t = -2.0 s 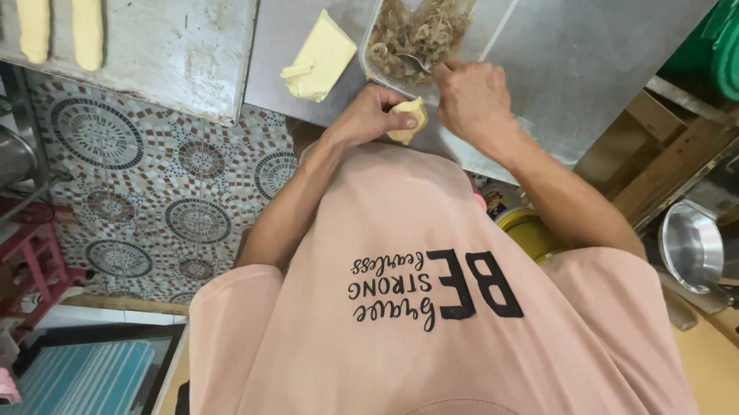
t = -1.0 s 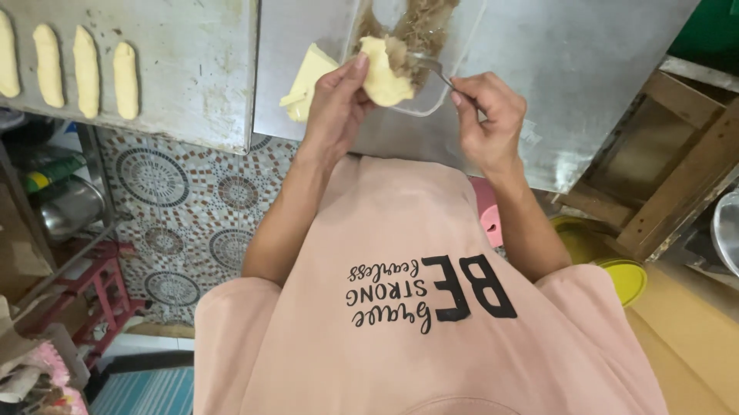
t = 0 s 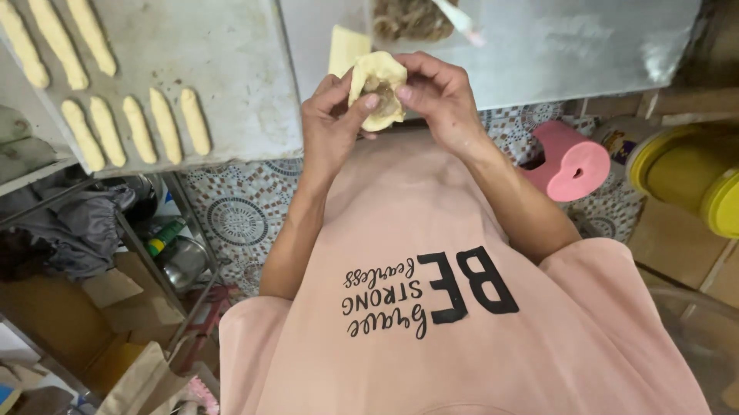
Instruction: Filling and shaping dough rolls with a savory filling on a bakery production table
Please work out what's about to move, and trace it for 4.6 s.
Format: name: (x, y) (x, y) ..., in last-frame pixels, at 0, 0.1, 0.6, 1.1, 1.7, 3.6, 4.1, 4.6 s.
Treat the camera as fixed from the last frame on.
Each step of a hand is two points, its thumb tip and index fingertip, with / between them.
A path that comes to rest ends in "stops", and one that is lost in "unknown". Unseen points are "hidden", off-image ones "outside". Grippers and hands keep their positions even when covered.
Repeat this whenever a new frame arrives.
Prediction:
pale dough piece: (378, 90) (355, 111) (352, 141) (378, 119) (345, 155) (502, 86) (533, 73) hidden
left hand: (375, 94)/(366, 62) (354, 111)/(345, 80) (344, 129)/(342, 109) (385, 121)/(367, 92) (352, 194)/(333, 117) (426, 176)/(394, 113) (313, 96)/(290, 54) outside
right hand: (398, 88)/(393, 62) (374, 114)/(372, 88) (359, 154)/(365, 128) (389, 121)/(392, 112) (368, 161)/(370, 151) (492, 18)/outside (522, 79)/(540, 63) unknown

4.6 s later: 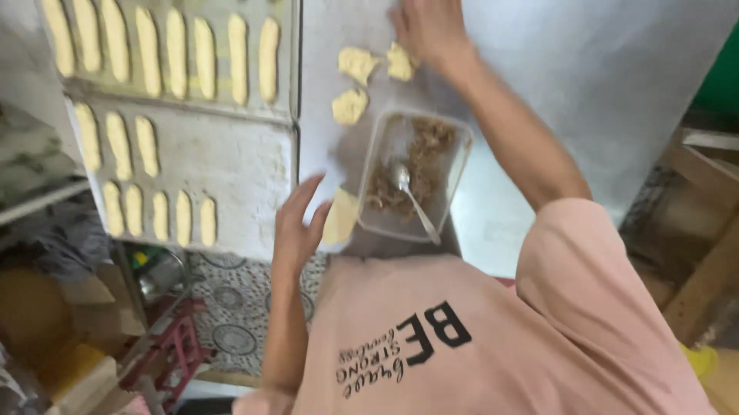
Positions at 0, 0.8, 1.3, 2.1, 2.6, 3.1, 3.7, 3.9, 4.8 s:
pale dough piece: (400, 62) (301, 298) (262, 352) (263, 339) (283, 348) (301, 354) (332, 290) (351, 292) (382, 267)
left hand: (328, 202)/(324, 178) (302, 280)/(314, 251) (269, 354)/(262, 342) (248, 328)/(289, 306) (278, 349)/(276, 339) (300, 344)/(301, 326) (332, 288)/(338, 280) (357, 297)/(355, 282) (385, 271)/(382, 271)

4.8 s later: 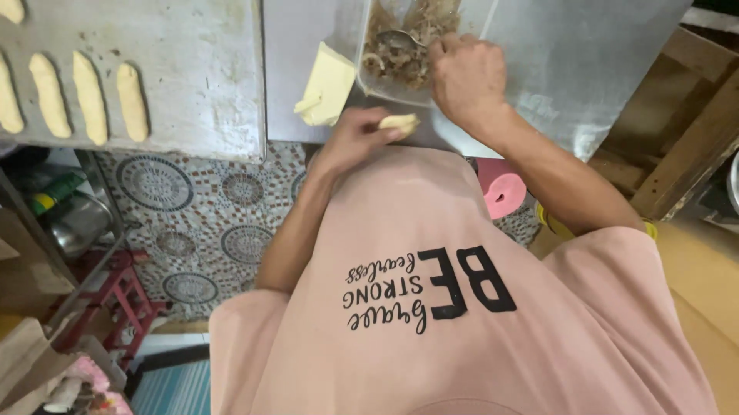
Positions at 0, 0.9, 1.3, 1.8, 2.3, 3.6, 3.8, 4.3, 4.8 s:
metal spoon: (413, 44) (439, 65) (434, 75) (434, 67) (428, 63) stops
pale dough piece: (398, 124) (366, 98) (407, 64) (407, 96) (412, 92) (394, 107) (396, 144) (347, 196) (377, 187)
left hand: (400, 132)/(395, 134) (365, 111)/(362, 92) (391, 62)/(402, 64) (393, 108)/(404, 79) (417, 89)/(413, 77) (389, 101)/(400, 74) (390, 171)/(391, 119) (358, 199)/(379, 187) (386, 178)/(395, 163)
right hand: (446, 67)/(444, 62) (468, 86)/(454, 81) (483, 105)/(470, 97) (454, 88)/(453, 63) (430, 98)/(426, 64) (392, 137)/(411, 102) (396, 149)/(407, 145) (357, 204)/(361, 196) (362, 211)/(390, 184)

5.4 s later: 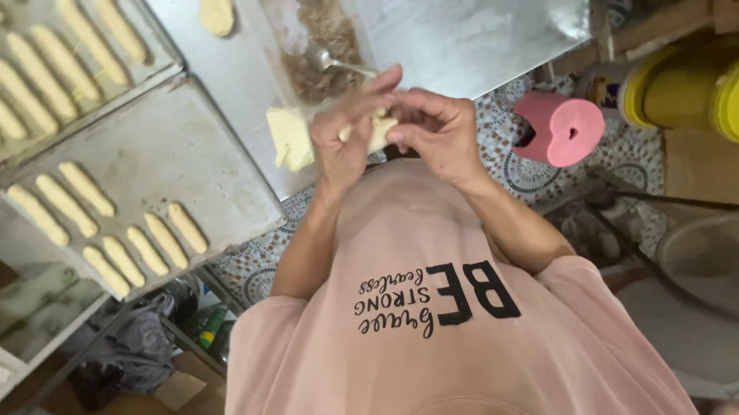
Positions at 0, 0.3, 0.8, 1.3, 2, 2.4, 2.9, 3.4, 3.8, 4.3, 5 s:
pale dough piece: (376, 130) (458, 100) (459, 57) (454, 77) outside outside hidden hidden hidden hidden hidden
pale dough piece: hidden outside hidden hidden outside outside (237, 160) (208, 292) (189, 258) (205, 272) (223, 248)
left hand: (373, 129)/(395, 99) (479, 95)/(501, 69) (462, 132)/(448, 65) (273, 129)/(256, 106) outside outside (293, 138)/(277, 130) (226, 218)/(244, 208) (235, 203)/(231, 189) (246, 208)/(249, 209) (279, 207)/(268, 189)
right hand: (387, 135)/(392, 95) (451, 104)/(462, 106) (461, 15)/outside (461, 81)/(458, 44) outside outside (286, 109)/(289, 88) (267, 217)/(262, 202) (252, 255)/(235, 200) (253, 213)/(255, 193) (278, 199)/(279, 189)

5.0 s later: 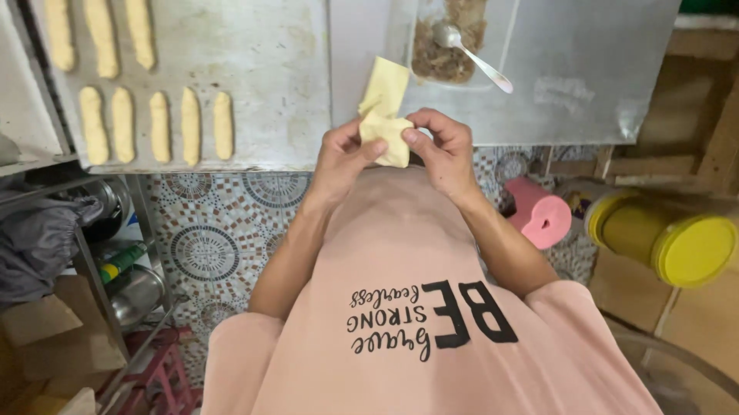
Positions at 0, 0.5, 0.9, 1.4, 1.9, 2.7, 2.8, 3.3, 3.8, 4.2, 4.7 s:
metal spoon: (473, 58) (470, 46) (467, 31) (464, 15) (462, 26) (458, 43) (463, 42) (486, 34) (463, 59) (457, 62) (481, 53)
pale dough piece: (386, 138) (420, 122) (471, 102) (478, 103) (472, 104) (468, 105) (467, 106) (468, 95) (469, 97) (468, 106) (416, 83)
left hand: (393, 142)/(385, 121) (416, 128)/(415, 118) (469, 103)/(468, 106) (463, 71)/(469, 100) (463, 75)/(467, 100) (470, 82)/(465, 101) (469, 85)/(464, 104) (473, 75)/(453, 99) (473, 77)/(448, 99) (475, 104)/(470, 110) (414, 83)/(413, 83)
right hand: (403, 132)/(402, 126) (476, 64)/(484, 37) (545, 5)/outside (504, 8)/(496, 5) outside (499, 38)/(486, 28) (513, 43)/(498, 40) (537, 39)/(520, 35) (500, 66)/(495, 54) (498, 55)/(496, 60) (512, 43)/(505, 37)

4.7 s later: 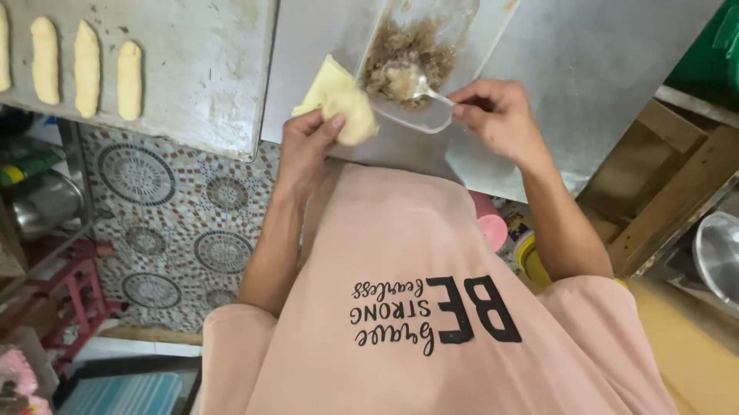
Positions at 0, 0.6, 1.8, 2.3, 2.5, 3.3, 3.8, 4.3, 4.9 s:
metal spoon: (434, 96) (449, 94) (435, 108) stops
pale dough piece: (350, 115) (397, 100) (319, 208) (409, 240) (413, 242) (395, 247) (459, 200) (494, 174) (475, 180)
left hand: (346, 116)/(348, 112) (371, 100)/(389, 95) (313, 199)/(312, 173) (416, 232)/(427, 209) (430, 236)/(432, 217) (407, 260)/(424, 247) (527, 205)/(518, 194) (490, 189)/(494, 175) (363, 204)/(359, 174)
right hand: (456, 109)/(451, 101) (472, 135)/(470, 122) (307, 239)/(327, 206) (406, 266)/(423, 241) (408, 265)/(421, 251) (401, 247)/(420, 229) (576, 276)/(579, 261) (492, 178)/(499, 169) (476, 127)/(513, 109)

